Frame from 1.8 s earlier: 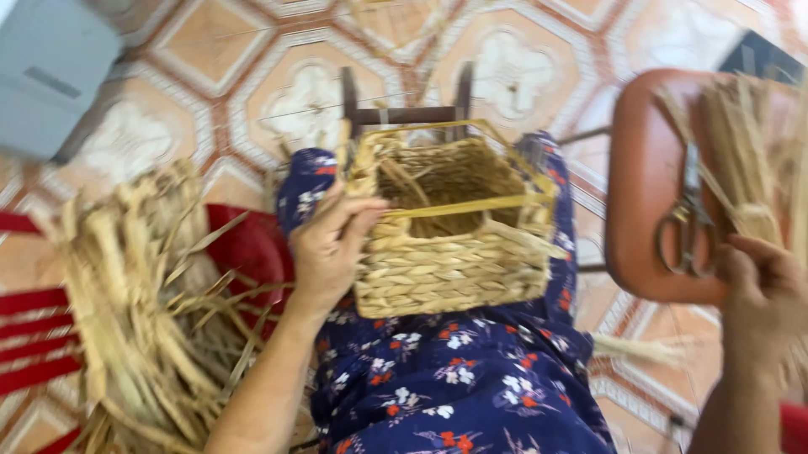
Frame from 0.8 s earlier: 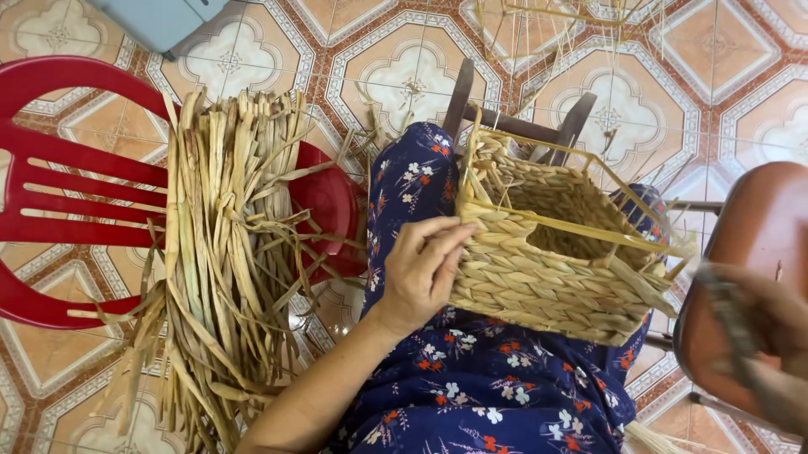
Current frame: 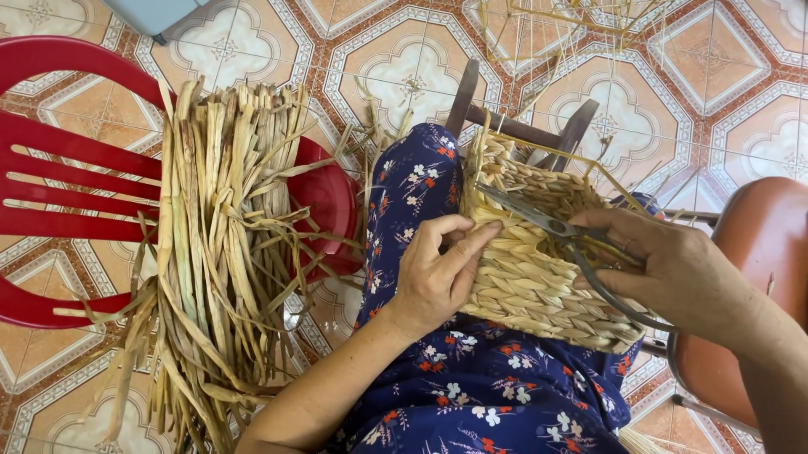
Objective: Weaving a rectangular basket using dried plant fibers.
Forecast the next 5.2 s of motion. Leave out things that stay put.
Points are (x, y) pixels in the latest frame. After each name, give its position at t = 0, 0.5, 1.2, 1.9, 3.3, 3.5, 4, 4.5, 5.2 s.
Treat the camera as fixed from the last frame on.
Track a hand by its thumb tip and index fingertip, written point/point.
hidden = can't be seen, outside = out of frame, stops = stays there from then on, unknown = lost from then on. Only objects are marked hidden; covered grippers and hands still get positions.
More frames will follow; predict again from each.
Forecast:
woven rectangular basket: (555, 246) (565, 236) (564, 236) (577, 246) (548, 217) (540, 217) (544, 212) (534, 215) (540, 219)
metal scissors: (568, 235) (495, 292) (475, 265) (559, 215) (686, 196) (688, 196) (739, 266) (626, 218) (629, 207)
left hand: (480, 247)/(495, 224) (489, 204)/(516, 193) (493, 213)/(509, 214) (461, 150)/(470, 143) (568, 158)/(584, 120) (579, 135)/(571, 132) (567, 120)/(561, 121) (590, 180)/(577, 176) (550, 137)/(544, 136)
right hand: (587, 276)/(585, 222) (522, 335)/(503, 268) (494, 311)/(480, 239) (559, 258)/(584, 206) (658, 205)/(669, 199) (666, 203)/(677, 197) (715, 271)/(729, 236) (625, 254)/(640, 208) (628, 248)/(644, 202)

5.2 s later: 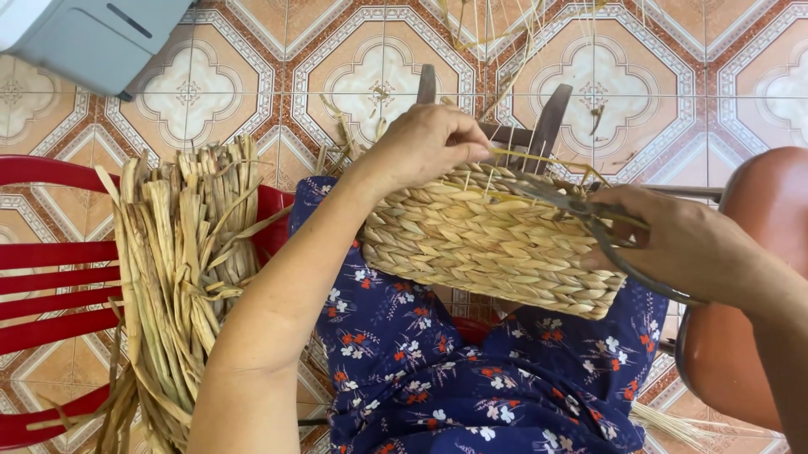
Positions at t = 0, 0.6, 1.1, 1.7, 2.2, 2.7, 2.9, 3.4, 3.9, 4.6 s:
woven rectangular basket: (495, 237) (488, 238) (485, 237) (486, 235) (488, 229) (491, 223) (497, 225) (504, 227) (499, 220) (509, 226)
metal scissors: (583, 211) (538, 205) (529, 200) (517, 195) (517, 191) (490, 265) (456, 261) (441, 252) (516, 291) (567, 279)
left hand: (486, 151)/(482, 150) (490, 175)/(482, 172) (462, 172)/(452, 167) (459, 154)/(446, 153) (366, 138)/(365, 138) (407, 180)/(419, 165) (416, 184)/(418, 179) (431, 199)/(404, 201) (425, 172)/(425, 148) (545, 222)/(503, 219)
right hand: (586, 257)/(601, 200) (529, 244)/(545, 196) (525, 239)/(543, 196) (510, 232)/(524, 189) (521, 219)/(535, 191) (493, 275)/(494, 229) (478, 276)/(460, 236) (470, 262)/(445, 222) (520, 301)/(523, 258) (581, 291)/(579, 251)

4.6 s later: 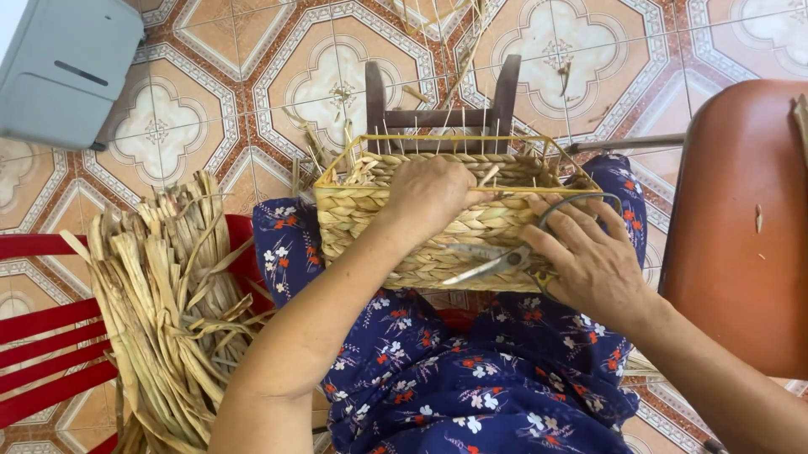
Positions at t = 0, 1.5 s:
metal scissors: (520, 257) (620, 251)
left hand: (492, 203)/(452, 208) (477, 170)/(481, 153)
right hand: (538, 266)/(524, 228) (581, 259)/(604, 235)

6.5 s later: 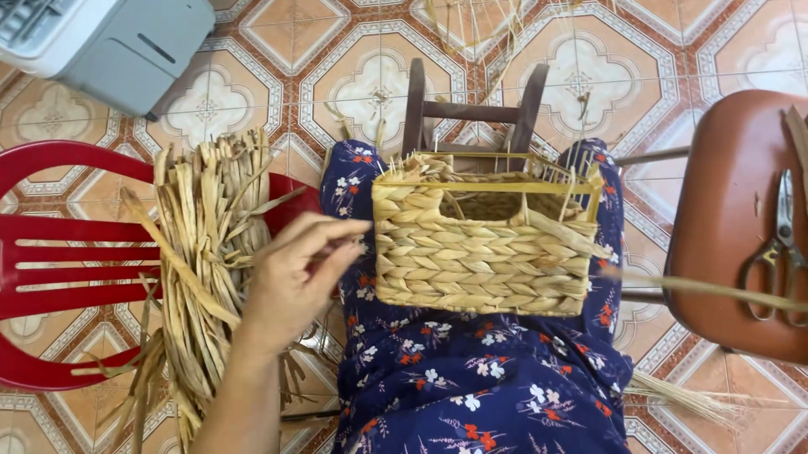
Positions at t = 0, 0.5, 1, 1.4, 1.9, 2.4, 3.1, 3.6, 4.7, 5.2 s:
long dried fiber strand: hidden (729, 251) (714, 265) (672, 285) (617, 255) (585, 240) (585, 236) (636, 247) (568, 223) (603, 258)
left hand: (367, 259)/(375, 236) (567, 252)/(577, 240) (524, 239)/(537, 218) (506, 214)/(495, 215) (461, 232)/(443, 242) (407, 237)/(389, 245) (387, 235)/(362, 244) (564, 328)/(552, 310) (543, 232)/(542, 222) (578, 242)/(598, 224)

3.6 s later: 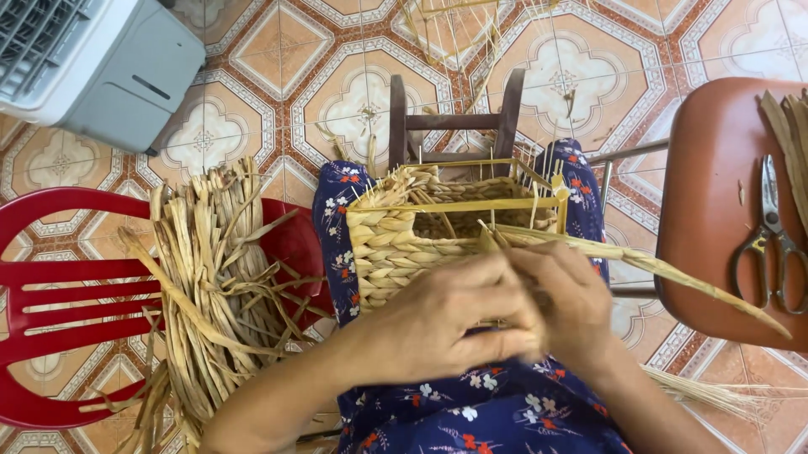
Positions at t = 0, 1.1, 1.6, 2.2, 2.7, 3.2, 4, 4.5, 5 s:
long dried fiber strand: (600, 252) (539, 228) (573, 264) (575, 255) (574, 252) (616, 281) (547, 221) (525, 193) (548, 233)
left hand: (528, 345)/(518, 326) (513, 241)/(511, 231) (547, 248)/(566, 228) (543, 222)/(538, 216) (565, 253)/(563, 241) (561, 272)/(563, 256) (548, 281)/(522, 272) (554, 246)/(549, 219) (527, 223)/(536, 218)
right hand: (502, 290)/(514, 242) (542, 250)/(554, 241) (574, 264)/(580, 232) (570, 317)/(583, 306) (581, 241)/(588, 239) (578, 220)/(568, 199) (553, 228)/(551, 217) (581, 211)/(578, 202) (621, 221)/(633, 209)

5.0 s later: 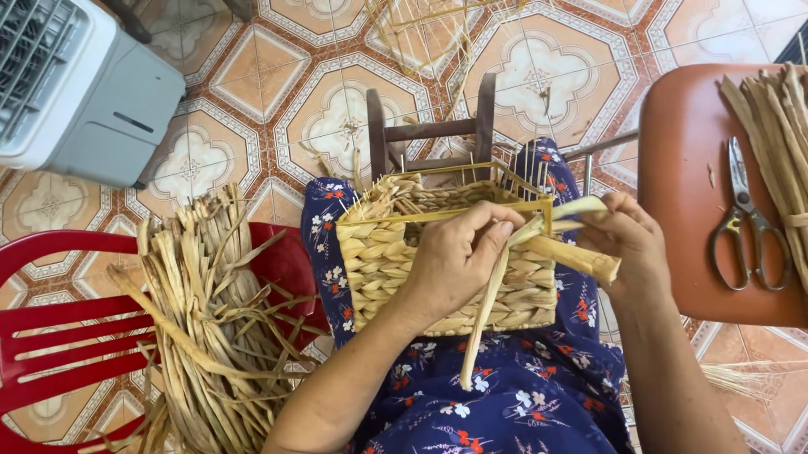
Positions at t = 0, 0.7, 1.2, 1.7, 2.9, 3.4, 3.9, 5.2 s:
woven rectangular basket: (447, 255) (448, 250) (454, 252) (470, 234) (418, 207) (409, 206) (408, 207) (403, 211)
long dried fiber strand: (530, 233) (606, 224) (614, 189) (516, 179) (442, 260) (439, 272) (428, 272) (393, 254)
left hand: (507, 224)/(516, 219) (526, 249)/(538, 226) (571, 239)/(554, 224) (357, 189)/(330, 188) (347, 214)/(345, 202) (342, 211)/(344, 204) (349, 226)/(335, 213) (176, 279)/(158, 282)
right hand: (601, 219)/(612, 207) (663, 236)/(642, 236) (560, 216)/(557, 210) (610, 191)/(621, 165) (417, 216)/(405, 205) (371, 200)/(369, 193) (371, 229)/(370, 212) (386, 236)/(379, 227)

